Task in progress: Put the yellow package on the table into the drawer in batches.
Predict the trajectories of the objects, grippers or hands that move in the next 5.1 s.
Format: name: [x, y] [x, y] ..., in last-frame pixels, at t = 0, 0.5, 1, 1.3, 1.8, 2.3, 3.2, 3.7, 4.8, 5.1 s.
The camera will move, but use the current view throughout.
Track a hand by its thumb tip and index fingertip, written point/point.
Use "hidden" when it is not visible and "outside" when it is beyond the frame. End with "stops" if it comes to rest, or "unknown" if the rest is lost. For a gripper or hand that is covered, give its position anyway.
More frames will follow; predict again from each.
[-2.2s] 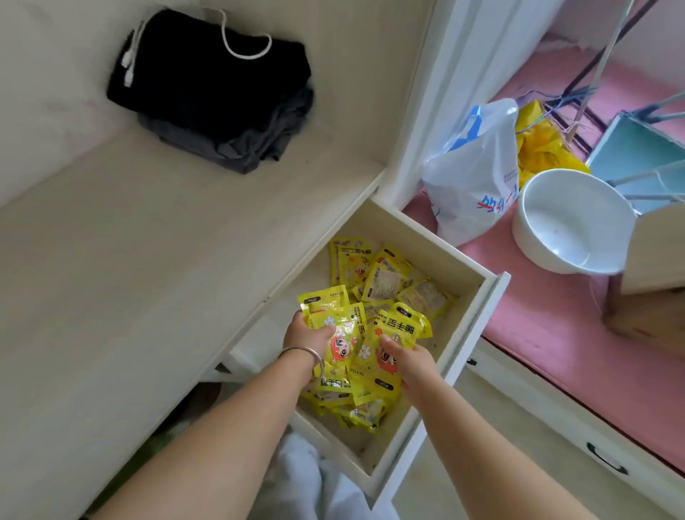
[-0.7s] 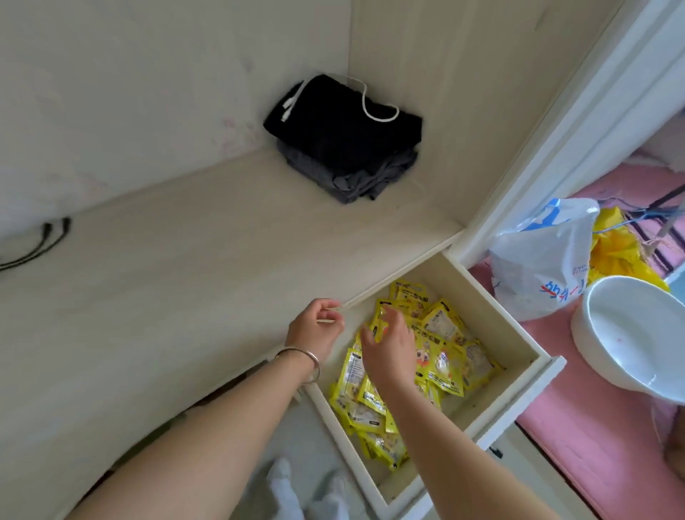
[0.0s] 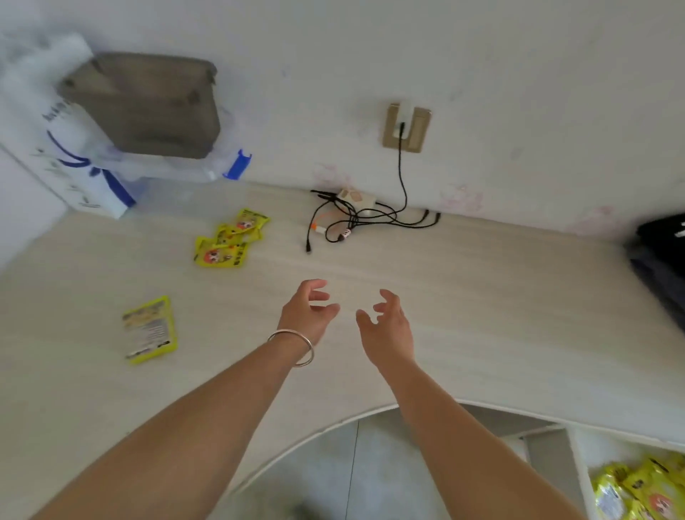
yellow packet with white label: [150, 329] [134, 318] [150, 300] [174, 250] [186, 237] [200, 233] [221, 249] [301, 294] outside outside
small pile of yellow packets: [230, 240] [230, 240] [230, 240] [237, 233] [244, 236] [243, 245] [282, 245] [364, 302] outside outside
left hand: [337, 301]/[327, 281] [160, 325]/[144, 323] [164, 307]/[145, 316] [185, 255]/[189, 265] [195, 243]/[196, 253] [208, 240]/[207, 242] [230, 254]/[226, 251] [308, 294]/[307, 287] outside outside/[675, 509]
right hand: [362, 307]/[382, 286] [218, 298]/[229, 278] [215, 276]/[216, 265] [242, 242]/[241, 221] [242, 240]/[229, 218] [245, 241]/[234, 235] [281, 247]/[278, 243] [365, 305]/[361, 302] outside outside

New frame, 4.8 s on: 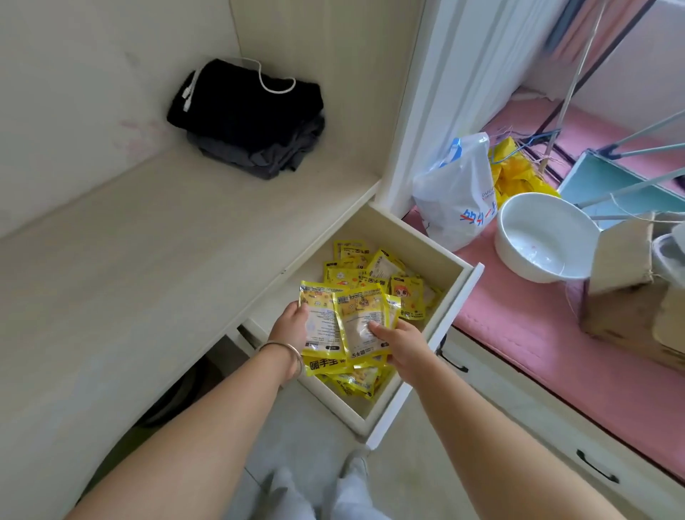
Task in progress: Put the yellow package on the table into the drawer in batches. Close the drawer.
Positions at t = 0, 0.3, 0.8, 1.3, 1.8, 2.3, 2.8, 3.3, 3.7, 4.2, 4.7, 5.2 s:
white wooden drawer: [364, 316] [364, 316] [364, 316] [364, 316] [364, 316] [364, 316] [342, 308] [341, 308] [341, 307] [334, 306] [324, 296] [326, 281]
yellow packet with white label: [321, 321] [336, 314] [322, 329] [291, 311] [288, 313] [288, 313] [288, 313] [288, 313] [288, 313] [288, 313] hidden hidden
small pile of yellow packets: [364, 321] [373, 322] [358, 340] [332, 332] [341, 323] [348, 321] stops
left hand: [302, 306]/[315, 312] [326, 299]/[327, 299] [312, 314]/[312, 305] [305, 319]/[297, 296] [332, 316]/[338, 299] [412, 339]/[417, 316] [434, 371]/[437, 330] [427, 368]/[434, 327] [427, 368]/[433, 326] [404, 351]/[415, 313] [370, 321]/[380, 291] [326, 305]/[344, 277]
right hand: [364, 325]/[368, 325] [375, 325]/[377, 324] [360, 336]/[374, 341] [338, 331]/[364, 325] [357, 324]/[363, 309] [428, 339]/[429, 323] [435, 371]/[440, 341] [429, 374]/[431, 346] [428, 375]/[423, 348] [407, 362]/[401, 329] [373, 336]/[374, 305] [337, 304]/[344, 281]

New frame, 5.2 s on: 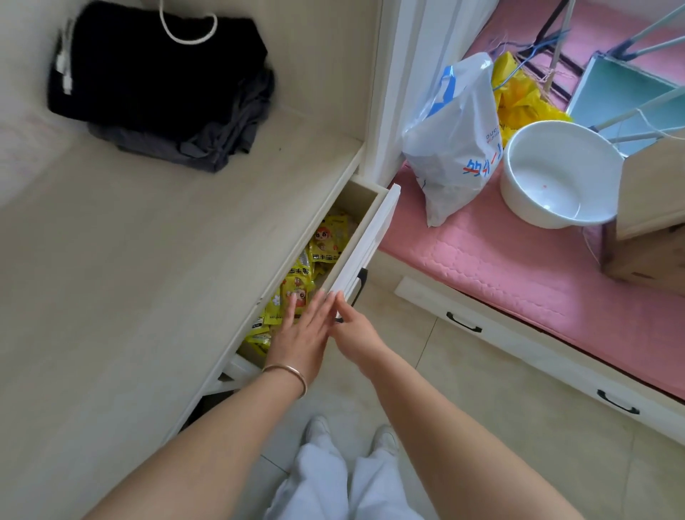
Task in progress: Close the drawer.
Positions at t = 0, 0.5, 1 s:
white wooden drawer: [316, 277] [310, 275] [299, 278]
left hand: [320, 329]/[337, 291] [296, 335]/[305, 302] [279, 345]/[282, 314]
right hand: [334, 327]/[336, 290] [298, 313]/[307, 277] [280, 314]/[289, 275]

